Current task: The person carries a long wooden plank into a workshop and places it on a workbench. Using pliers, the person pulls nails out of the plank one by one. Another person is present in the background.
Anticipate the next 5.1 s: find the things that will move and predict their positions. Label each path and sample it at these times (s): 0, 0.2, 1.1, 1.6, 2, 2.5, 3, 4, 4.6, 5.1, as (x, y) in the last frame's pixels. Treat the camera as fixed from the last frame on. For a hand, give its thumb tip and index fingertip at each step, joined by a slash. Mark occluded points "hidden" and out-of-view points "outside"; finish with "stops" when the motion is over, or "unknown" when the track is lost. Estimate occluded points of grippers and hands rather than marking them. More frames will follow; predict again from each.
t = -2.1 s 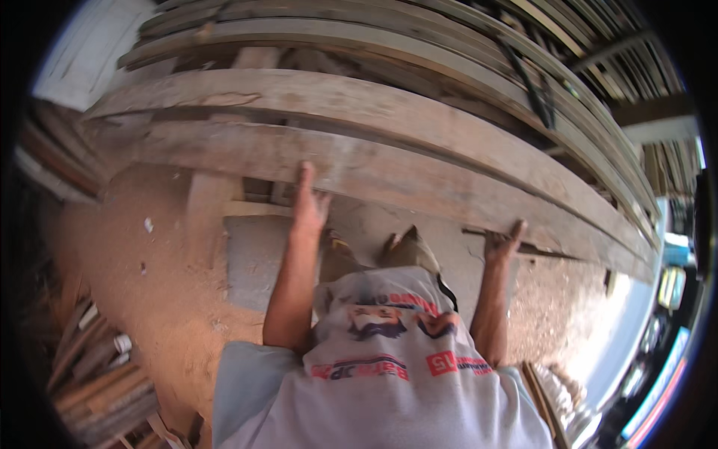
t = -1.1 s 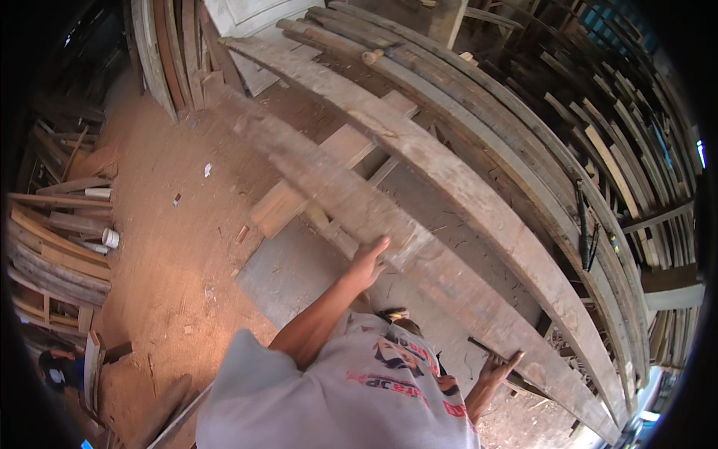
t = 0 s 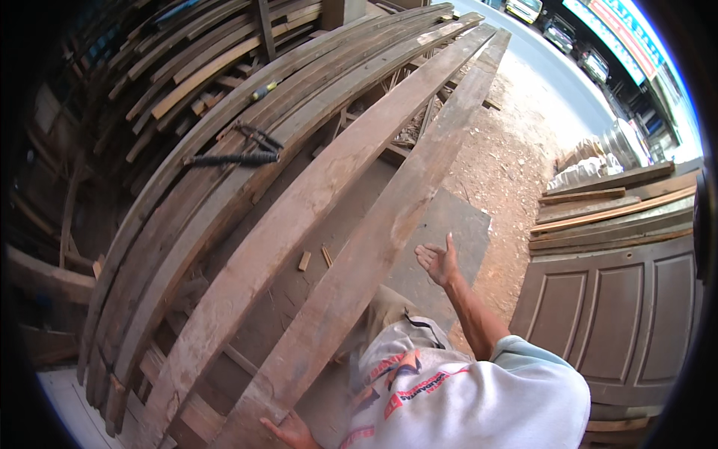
long wooden plank: (342, 294) (352, 273) (369, 238) (387, 256) (366, 285) (328, 335) (300, 322) (300, 335) (283, 357) (283, 357)
right hand: (450, 232)/(423, 245) (443, 199)/(416, 203) (427, 182)/(404, 177) (436, 209)/(413, 207) (440, 201)/(416, 205) (427, 176)/(424, 177) (393, 181)/(397, 179) (361, 342)/(361, 334) (255, 273)/(254, 259) (247, 152)/(245, 135)

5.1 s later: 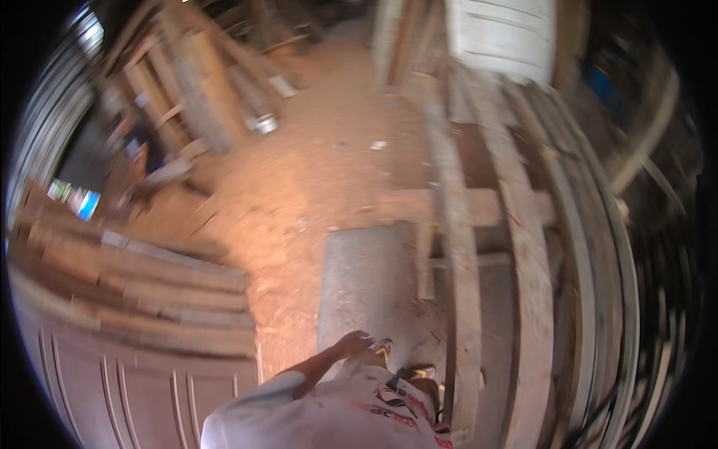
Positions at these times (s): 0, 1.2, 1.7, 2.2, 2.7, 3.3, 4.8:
black-handled pliers: hidden (591, 400) (411, 361) (422, 277) (422, 181) (426, 110) (442, 94)
left hand: (371, 343)/(367, 337) (408, 340)/(408, 321) (406, 360)/(415, 346) (421, 286)/(425, 279) (412, 172)/(416, 173) (427, 105)/(430, 108) (456, 102)/(449, 92)
right hand: (584, 430)/(593, 434) (577, 404)/(595, 393) (415, 378)/(428, 359) (429, 288)/(434, 279) (446, 196)/(452, 191) (451, 118)/(458, 119) (434, 107)/(442, 100)

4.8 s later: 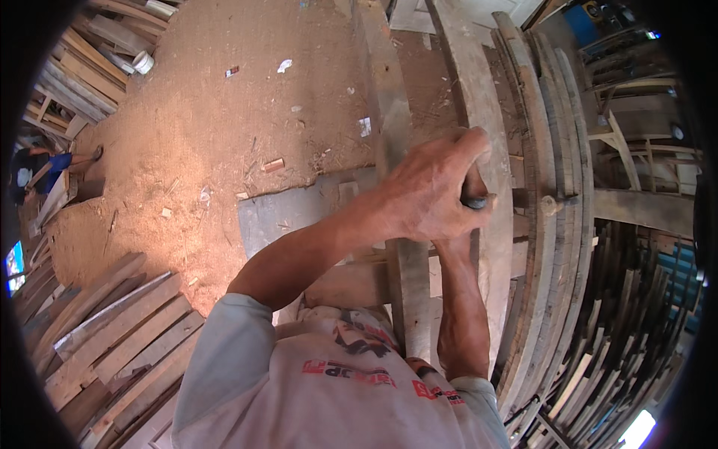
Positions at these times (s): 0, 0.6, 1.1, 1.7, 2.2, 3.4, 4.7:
black-handled pliers: (473, 202) (471, 155) (449, 117) (424, 180) (463, 208) (420, 184) (453, 217)
left hand: (487, 200)/(480, 158) (482, 167)/(468, 141) (470, 137)/(452, 117) (468, 104)/(449, 84) (529, 224)/(498, 161) (450, 109)/(438, 96) (531, 232)/(511, 168)
right hand: (429, 172)/(449, 146) (420, 168)/(447, 138) (411, 139)/(429, 114) (419, 107)/(419, 97) (483, 168)/(488, 150) (408, 122)/(414, 111) (494, 189)/(494, 166)

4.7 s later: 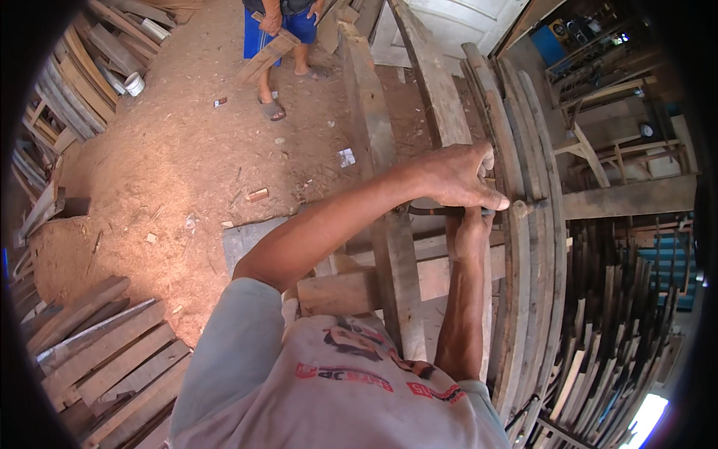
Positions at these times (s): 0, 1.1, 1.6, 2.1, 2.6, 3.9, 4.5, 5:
black-handled pliers: (435, 210) (451, 162) (444, 149) (401, 179) (401, 181) (460, 196) (453, 194) (438, 153)
left hand: (502, 209)/(480, 165) (461, 163)/(455, 137) (452, 143)/(452, 132) (444, 143)/(440, 134) (434, 112)/(429, 116) (475, 217)/(475, 152) (465, 200)/(466, 152) (449, 155)/(446, 138)
right hand: (467, 182)/(466, 167) (407, 160)/(438, 138) (409, 144)/(423, 131) (403, 134)/(412, 128) (406, 115)/(405, 112) (452, 176)/(454, 159) (415, 175)/(435, 155) (397, 154)/(422, 132)

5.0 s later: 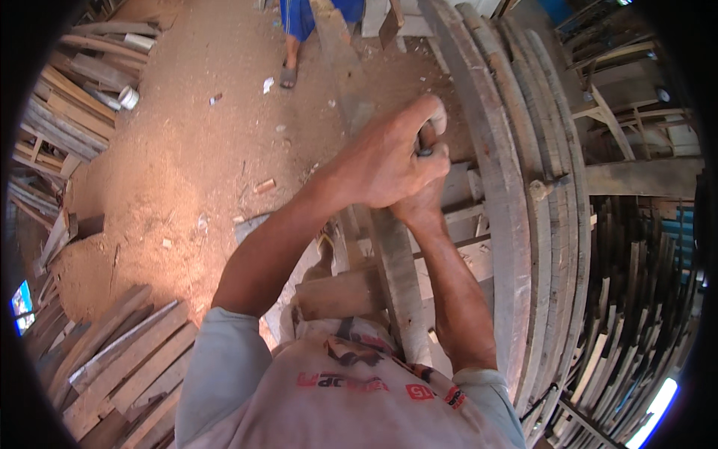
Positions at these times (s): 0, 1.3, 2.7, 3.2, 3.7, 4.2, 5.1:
black-handled pliers: (424, 152) (409, 214) (379, 198) (403, 204) (415, 228) (412, 226) (400, 188)
left hand: (437, 155)/(432, 131) (479, 236)/(485, 153) (410, 124)/(404, 116) (471, 183)/(446, 132) (481, 242)/(490, 176) (479, 224)/(474, 157) (450, 154)/(427, 134)
right hand: (375, 156)/(404, 125) (452, 173)/(453, 149) (360, 137)/(362, 125) (415, 145)/(433, 128) (467, 189)/(468, 165) (442, 175)/(461, 155) (376, 174)/(405, 132)

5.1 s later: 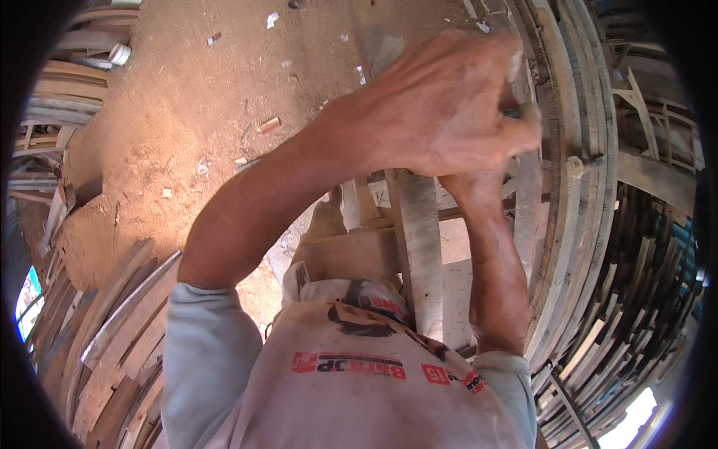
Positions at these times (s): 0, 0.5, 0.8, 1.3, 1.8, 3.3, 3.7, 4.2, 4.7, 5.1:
black-handled pliers: (436, 145) (428, 122) (456, 154) (470, 161) (476, 167) (414, 126) (424, 129) (437, 153) (421, 152) (420, 112)
left hand: (518, 122)/(486, 87) (507, 37)/(472, 20) (575, 157)/(542, 68) (558, 92)/(537, 60) (536, 72)/(544, 69) (478, 36)/(453, 30) (540, 95)/(493, 25) (547, 175)/(535, 50) (494, 103)/(488, 53) (448, 6)/(424, 4)
right hand: (409, 127)/(454, 77) (438, 18)/(435, 13) (511, 94)/(502, 78) (540, 134)/(545, 96) (533, 140)/(544, 96) (422, 42)/(432, 33) (449, 71)/(472, 40) (482, 102)/(487, 81) (453, 89)/(452, 74) (401, 24)/(399, 30)

